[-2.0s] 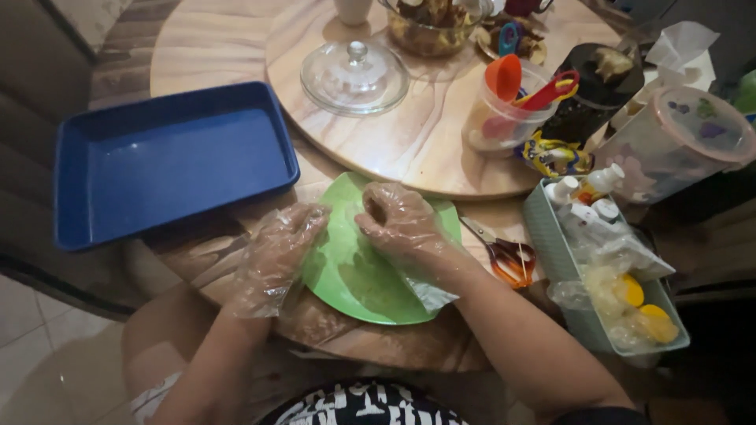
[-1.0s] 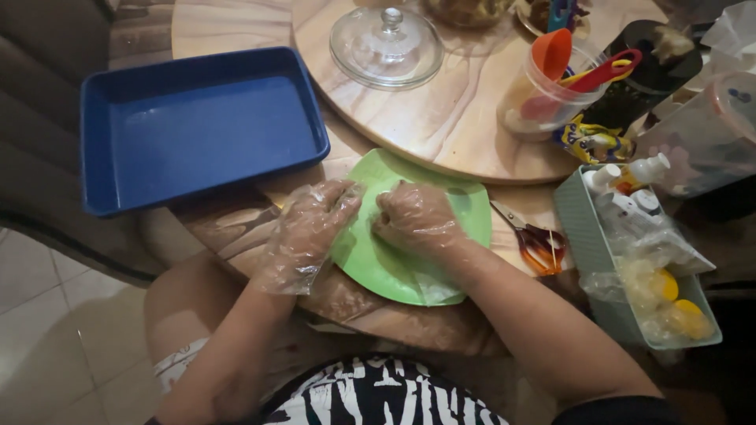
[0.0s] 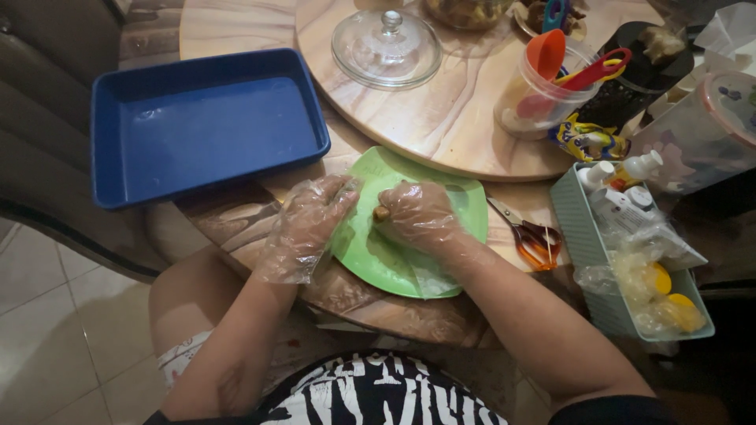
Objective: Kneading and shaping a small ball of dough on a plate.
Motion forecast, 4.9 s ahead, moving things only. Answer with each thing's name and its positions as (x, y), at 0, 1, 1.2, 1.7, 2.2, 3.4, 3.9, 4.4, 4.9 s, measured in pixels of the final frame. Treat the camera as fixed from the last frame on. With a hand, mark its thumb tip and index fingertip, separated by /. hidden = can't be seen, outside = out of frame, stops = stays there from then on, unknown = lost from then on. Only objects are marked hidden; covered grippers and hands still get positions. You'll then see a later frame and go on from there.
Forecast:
brown ball of dough: (382, 214) (382, 211) (382, 211) (382, 210) (383, 211) (404, 212) (434, 173) (402, 201) (418, 211)
left hand: (355, 187)/(354, 184) (356, 184)/(356, 182) (359, 183)/(356, 181) (359, 185)/(357, 182) (356, 185)/(355, 181) (349, 208)/(359, 198) (354, 214)/(364, 189) (352, 216)/(362, 190) (362, 208)/(369, 185)
right hand: (378, 203)/(392, 220) (376, 198)/(393, 218) (374, 205)/(396, 218) (374, 202)/(396, 216) (379, 203)/(393, 218) (391, 225)/(406, 228) (449, 149)/(453, 161) (378, 205)/(400, 208) (402, 177)/(397, 152)

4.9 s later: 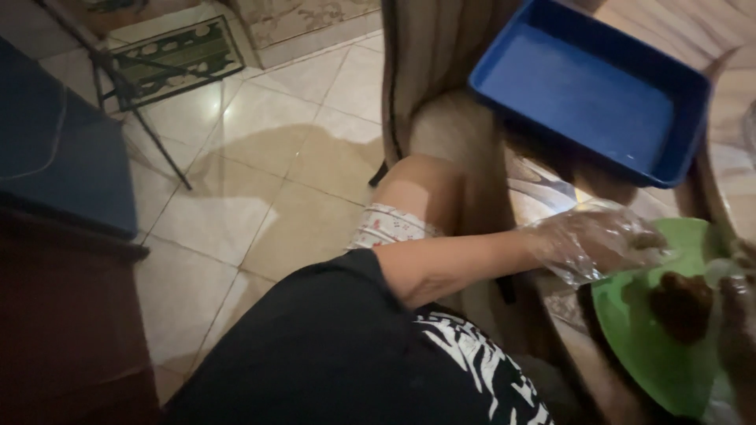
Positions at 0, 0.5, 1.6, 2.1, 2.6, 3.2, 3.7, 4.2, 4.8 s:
brown ball of dough: (682, 306) (682, 306) hidden (659, 302) (630, 318) (706, 309) (661, 306) (705, 315) (714, 308)
left hand: (659, 259)/(663, 244) (656, 264)/(685, 252) outside outside outside outside outside outside (753, 329)/outside
right hand: (719, 270)/(734, 244) outside outside (651, 282)/(678, 255) (647, 296)/(672, 309) outside/(724, 269) (689, 282)/(705, 257) outside outside

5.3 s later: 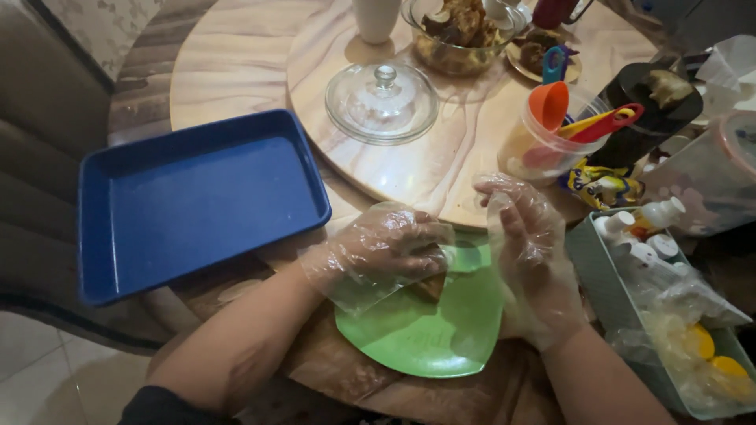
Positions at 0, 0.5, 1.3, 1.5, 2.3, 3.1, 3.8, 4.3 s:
left hand: (441, 262)/(448, 238) (440, 255)/(450, 235) (435, 274)/(448, 244) (435, 279)/(445, 245) (430, 281)/(442, 249) (429, 268)/(423, 254) (427, 265)/(424, 255) (421, 264)/(410, 256)
right hand: (501, 206)/(480, 189) (502, 201)/(481, 186) (500, 201)/(479, 188) (499, 198)/(478, 188) (502, 200)/(473, 187) (491, 201)/(464, 192) stops

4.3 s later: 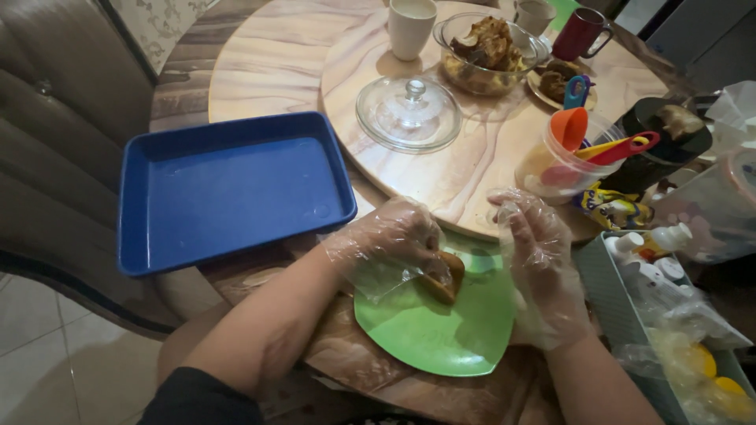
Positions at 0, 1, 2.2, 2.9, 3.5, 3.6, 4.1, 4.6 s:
brown ball of dough: (444, 276) (441, 276) (431, 274) (429, 274) (431, 267) (437, 263) (432, 265) (441, 281)
left hand: (443, 264)/(432, 256) (433, 268)/(427, 263) (434, 194)/(436, 190) (435, 191)/(437, 190) (434, 193)/(433, 196) (434, 192)/(433, 196) (437, 190)/(435, 196) (434, 198)/(434, 193)
right hand: (515, 205)/(488, 201) (511, 205)/(489, 213) (407, 287)/(419, 242) (430, 265)/(426, 276) (427, 272)/(422, 277) (427, 267)/(425, 272) (418, 254)/(419, 251) (464, 236)/(450, 257)

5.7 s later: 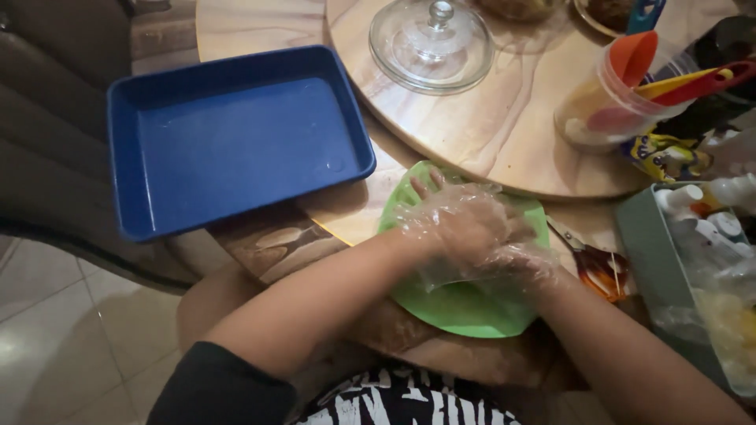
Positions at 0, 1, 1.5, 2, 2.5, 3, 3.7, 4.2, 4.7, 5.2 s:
brown ball of dough: (463, 242) (463, 242) (463, 242) (463, 242) (449, 245) (464, 258) (460, 254) (469, 250) (461, 242) (455, 242)
left hand: (503, 245)/(532, 239) (576, 265)/(560, 224) (454, 185)/(486, 175) (463, 252)/(481, 198) (473, 282)/(453, 225) (470, 289)/(447, 238) (460, 319)/(444, 257) (455, 311)/(459, 258) (446, 304)/(462, 267) (450, 306)/(446, 256)
right hand: (463, 250)/(455, 235) (502, 242)/(474, 229) (508, 199)/(454, 176) (557, 204)/(513, 162) (459, 242)/(449, 203) (475, 258)/(460, 230) (478, 260)/(463, 238) (467, 254)/(464, 219) (615, 40)/outside (468, 262)/(458, 214)

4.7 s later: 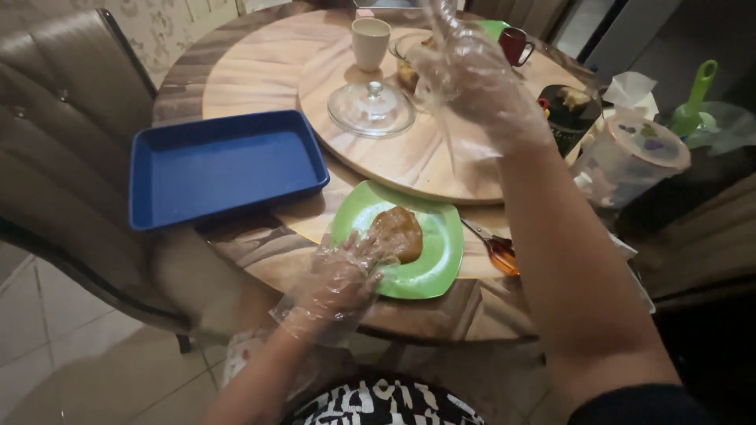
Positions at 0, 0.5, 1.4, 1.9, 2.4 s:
brown ball of dough: (396, 235) (393, 237) (390, 236) (383, 247) (393, 247)
left hand: (381, 271)/(393, 246) (387, 280)/(384, 245) (386, 275)/(383, 244) (393, 299)/(372, 255) (395, 294)/(362, 247)
right hand: (421, 63)/(432, 22) (391, 229)/(386, 204) (377, 238)/(385, 200) (368, 273)/(370, 225) (386, 300)/(389, 244)

